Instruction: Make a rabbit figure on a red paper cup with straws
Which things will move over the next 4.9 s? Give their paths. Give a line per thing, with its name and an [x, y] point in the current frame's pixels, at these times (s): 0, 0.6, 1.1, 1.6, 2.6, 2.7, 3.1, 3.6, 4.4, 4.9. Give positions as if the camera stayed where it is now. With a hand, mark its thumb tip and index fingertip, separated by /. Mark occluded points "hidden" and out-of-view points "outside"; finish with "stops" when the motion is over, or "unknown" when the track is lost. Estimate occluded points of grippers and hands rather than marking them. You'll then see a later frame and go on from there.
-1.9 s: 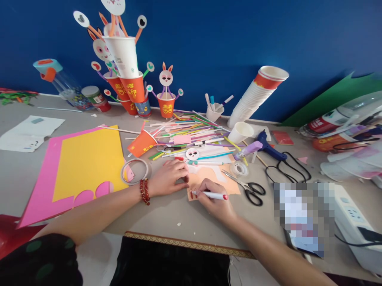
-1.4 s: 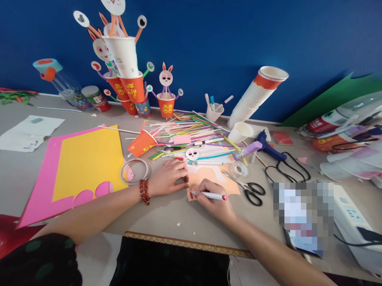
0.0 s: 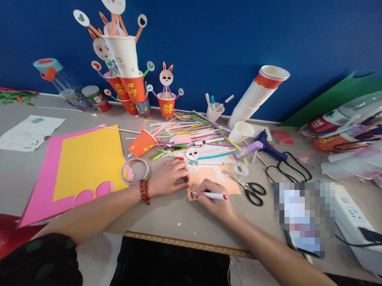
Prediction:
white marker with red end: [213, 195] [213, 195] [212, 195] [214, 196] [214, 195] [219, 193] [225, 182] [250, 196] [238, 188] [230, 190]
red marker cap: [180, 158] [180, 158] [180, 158] [180, 158] [180, 158] [180, 158] [180, 158] [182, 162] [187, 168] [196, 181]
left hand: [190, 184]/[186, 182] [190, 184]/[186, 182] [191, 184]/[186, 182] [191, 184]/[186, 182] [191, 184]/[186, 182] [191, 184]/[186, 182] [191, 185]/[186, 182] [184, 164]/[183, 167] [187, 170]/[189, 169] [198, 182]/[198, 183]
right hand: [198, 192]/[202, 198] [199, 191]/[202, 197] [198, 192]/[202, 197] [199, 192]/[202, 197] [200, 193]/[204, 198] [203, 191]/[207, 196] [210, 177]/[213, 182] [238, 185]/[237, 196] [227, 177]/[225, 187] [214, 178]/[210, 187]

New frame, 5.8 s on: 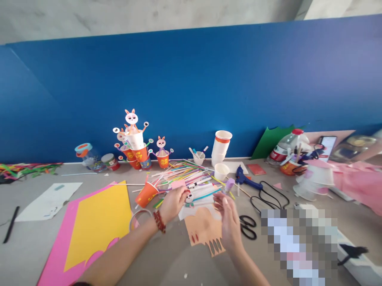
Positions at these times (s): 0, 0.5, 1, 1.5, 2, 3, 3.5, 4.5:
black-handled scissors: [244, 225] [242, 223] [244, 229] outside [220, 284] [212, 265] [214, 265] [229, 239]
peach paper sheet: [204, 227] [204, 227] [204, 227] [204, 227] [210, 223] [208, 220] stops
left hand: [189, 192]/[190, 196] [189, 233]/[191, 225] [193, 245]/[192, 240] [190, 243]/[197, 235] [190, 251]/[193, 234] [190, 238]/[188, 245] [189, 237]/[189, 243] [185, 229]/[187, 234]
right hand: [223, 198]/[216, 194] [245, 231]/[241, 224] [254, 236]/[249, 231] outside [216, 272]/outside [209, 255]/[211, 277] [209, 257]/[217, 277] [234, 243]/[235, 241]

